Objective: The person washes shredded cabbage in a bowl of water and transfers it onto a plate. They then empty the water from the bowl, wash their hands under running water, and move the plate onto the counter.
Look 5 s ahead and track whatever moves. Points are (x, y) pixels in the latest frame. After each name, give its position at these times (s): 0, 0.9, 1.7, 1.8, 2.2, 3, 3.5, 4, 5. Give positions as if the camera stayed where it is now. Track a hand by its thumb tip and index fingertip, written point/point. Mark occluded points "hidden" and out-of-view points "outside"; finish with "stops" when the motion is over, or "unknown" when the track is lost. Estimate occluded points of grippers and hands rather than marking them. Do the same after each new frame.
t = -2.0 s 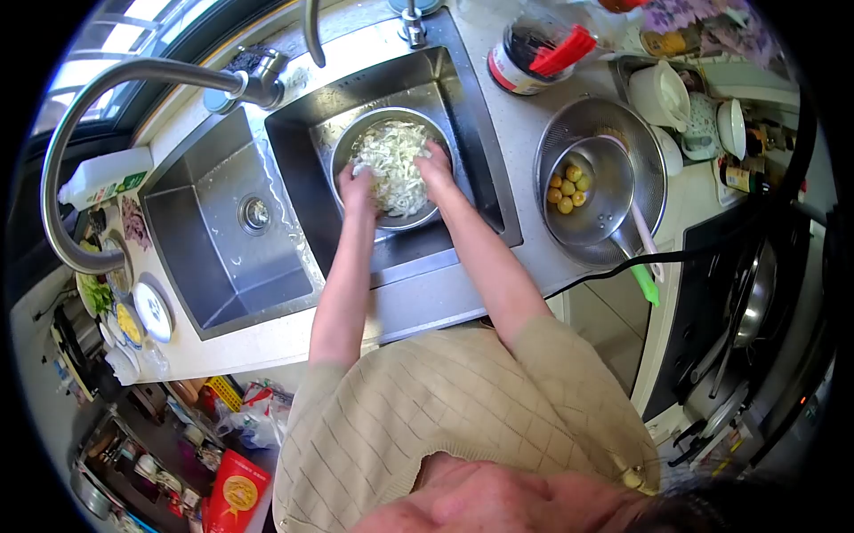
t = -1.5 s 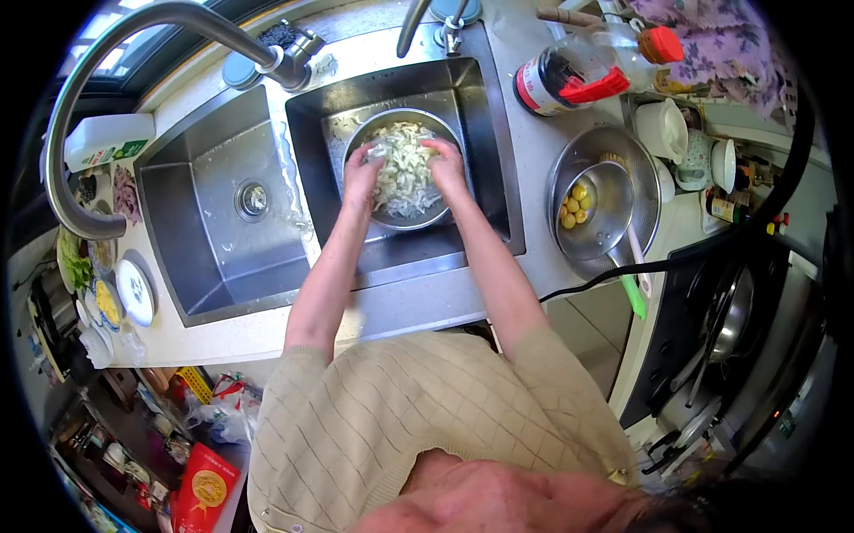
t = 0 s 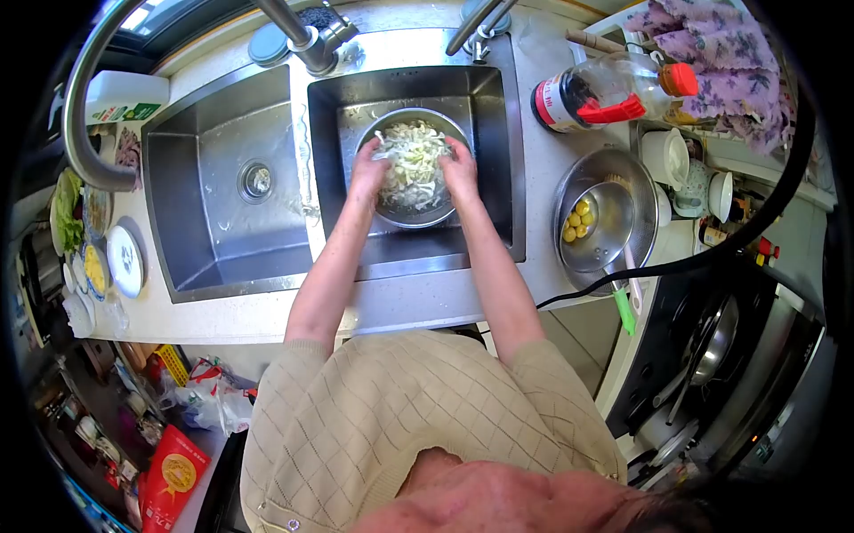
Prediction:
left hand: (389, 163)/(378, 141) (432, 141)/(423, 130) (413, 170)/(394, 155) (410, 169)/(395, 153) (395, 174)/(391, 158) (396, 170)/(389, 149) (404, 192)/(410, 187) (417, 154)/(400, 145) (392, 168)/(377, 153)
right hand: (436, 158)/(444, 137) (452, 141)/(438, 145) (415, 164)/(433, 147) (429, 162)/(432, 147) (419, 166)/(419, 156) (426, 163)/(423, 159) (419, 183)/(420, 182) (424, 148)/(437, 142) (430, 171)/(425, 160)

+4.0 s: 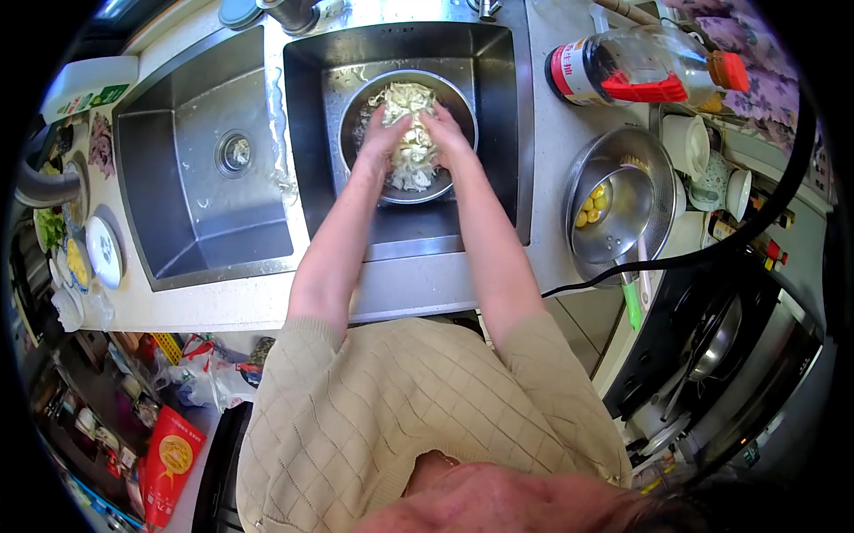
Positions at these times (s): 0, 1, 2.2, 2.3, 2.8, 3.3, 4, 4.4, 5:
left hand: (411, 121)/(392, 110) (381, 136)/(365, 119) (394, 153)/(391, 152) (389, 149)/(386, 150) (398, 152)/(398, 148) (394, 161)/(393, 163) (416, 125)/(416, 120) (422, 138)/(423, 136) (401, 116)/(401, 112)
right hand: (419, 113)/(434, 107) (425, 139)/(420, 127) (407, 156)/(406, 157) (410, 154)/(407, 155) (417, 149)/(413, 151) (398, 171)/(401, 168) (434, 131)/(434, 136) (424, 132)/(421, 131) (440, 138)/(442, 139)

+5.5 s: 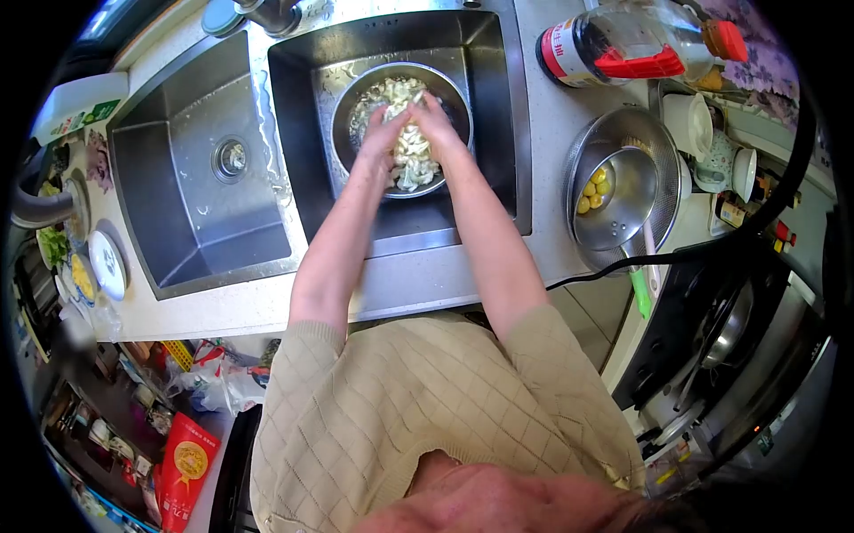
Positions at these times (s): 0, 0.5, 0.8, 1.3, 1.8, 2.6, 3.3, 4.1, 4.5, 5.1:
shredded white cabbage: (408, 133) (404, 131) (404, 138) (399, 124) (399, 121) (403, 127) (393, 121) (405, 134) (410, 132) (414, 135)
left hand: (411, 112)/(403, 106) (384, 105)/(381, 89) (438, 104)/(433, 99) (396, 121)/(369, 115) (381, 155)/(376, 111) (391, 100)/(372, 98) (377, 110)/(377, 111) (388, 125)/(390, 129) (393, 126)/(394, 130) (394, 132)/(389, 135)
right hand: (413, 102)/(417, 97) (427, 111)/(429, 99) (442, 91)/(425, 96) (406, 116)/(425, 103) (410, 160)/(408, 118) (417, 102)/(428, 93) (400, 102)/(394, 101) (414, 113)/(404, 112) (419, 114)/(413, 111) (425, 119)/(414, 116)

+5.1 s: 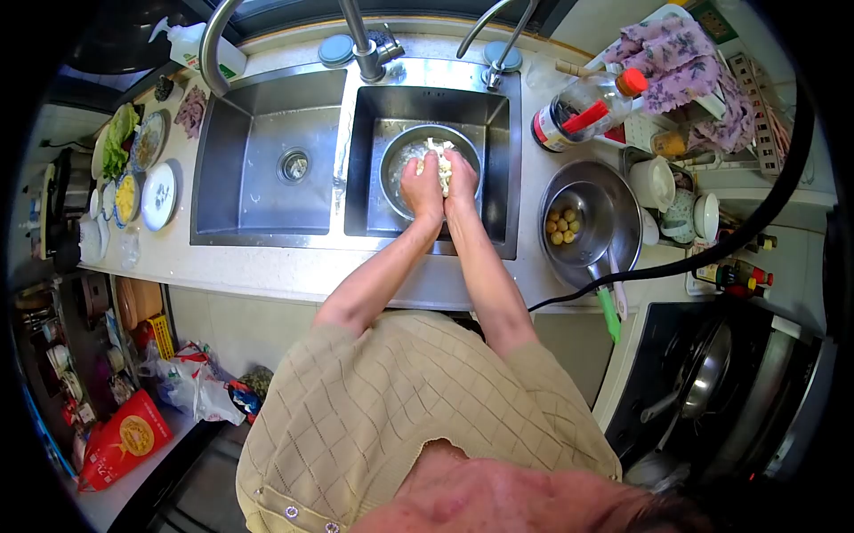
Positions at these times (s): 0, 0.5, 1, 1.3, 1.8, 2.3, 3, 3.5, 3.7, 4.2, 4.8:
shredded white cabbage: (440, 165) (443, 168) (288, 144) (151, 191) (160, 200) (160, 196) (160, 196) (427, 192) (426, 198) (432, 213) (431, 176)
left hand: (429, 155)/(425, 161) (430, 158)/(429, 163) (268, 141)/(276, 147) (137, 193)/(145, 190) (141, 191)/(148, 189) (127, 202)/(132, 196) (237, 169)/(245, 166) (418, 144)/(424, 136) (427, 160)/(427, 159) (430, 184)/(432, 190) (414, 153)/(415, 156)
right hand: (450, 151)/(443, 150) (452, 153)/(447, 153) (287, 129)/(285, 130) (147, 178)/(150, 179) (148, 178)/(159, 176) (147, 174)/(151, 170) (287, 132)/(285, 137) (431, 142)/(428, 137) (434, 158)/(436, 157) (435, 178)/(435, 187) (429, 152)/(427, 155)

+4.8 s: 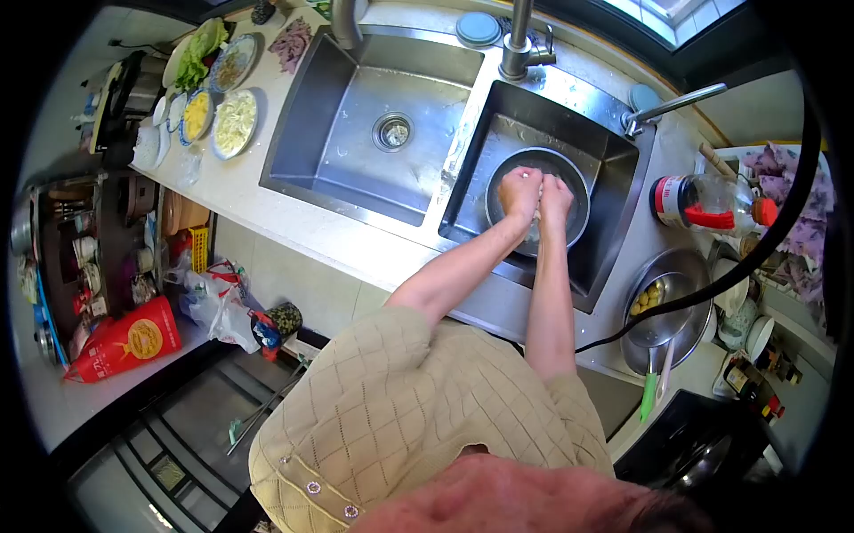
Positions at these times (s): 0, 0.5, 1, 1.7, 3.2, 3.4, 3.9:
shredded white cabbage: (538, 197) (547, 195) (548, 203) (465, 154) (228, 121) (228, 121) (237, 121)
left hand: (534, 173)/(533, 176) (546, 176)/(544, 178) (549, 186)/(546, 187) (450, 134)/(450, 136) (204, 130)/(205, 123) (205, 124)/(204, 117) (199, 112)/(201, 111)
right hand: (547, 175)/(542, 176) (560, 176)/(553, 176) (561, 188)/(555, 188) (477, 134)/(471, 136) (222, 111)/(224, 108) (224, 106)/(226, 103) (256, 97)/(257, 101)

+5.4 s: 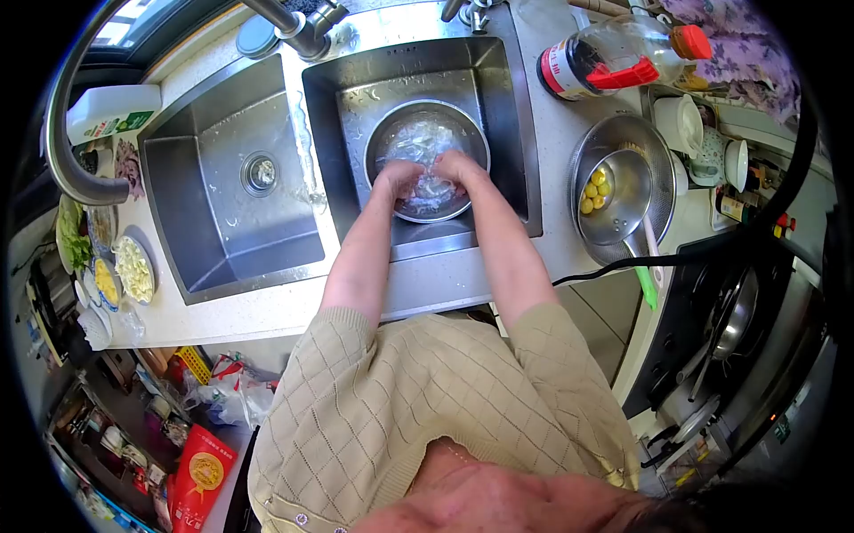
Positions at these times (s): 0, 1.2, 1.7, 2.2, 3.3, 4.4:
left hand: (424, 170)/(420, 174) (394, 146)/(399, 157) (404, 158)/(412, 155) (418, 169)/(419, 165) (413, 176)/(412, 171) (376, 167)/(381, 181)
right hand: (437, 168)/(438, 170) (404, 160)/(400, 156) (424, 157)/(422, 150) (425, 166)/(424, 164) (420, 170)/(421, 169) (429, 164)/(429, 144)

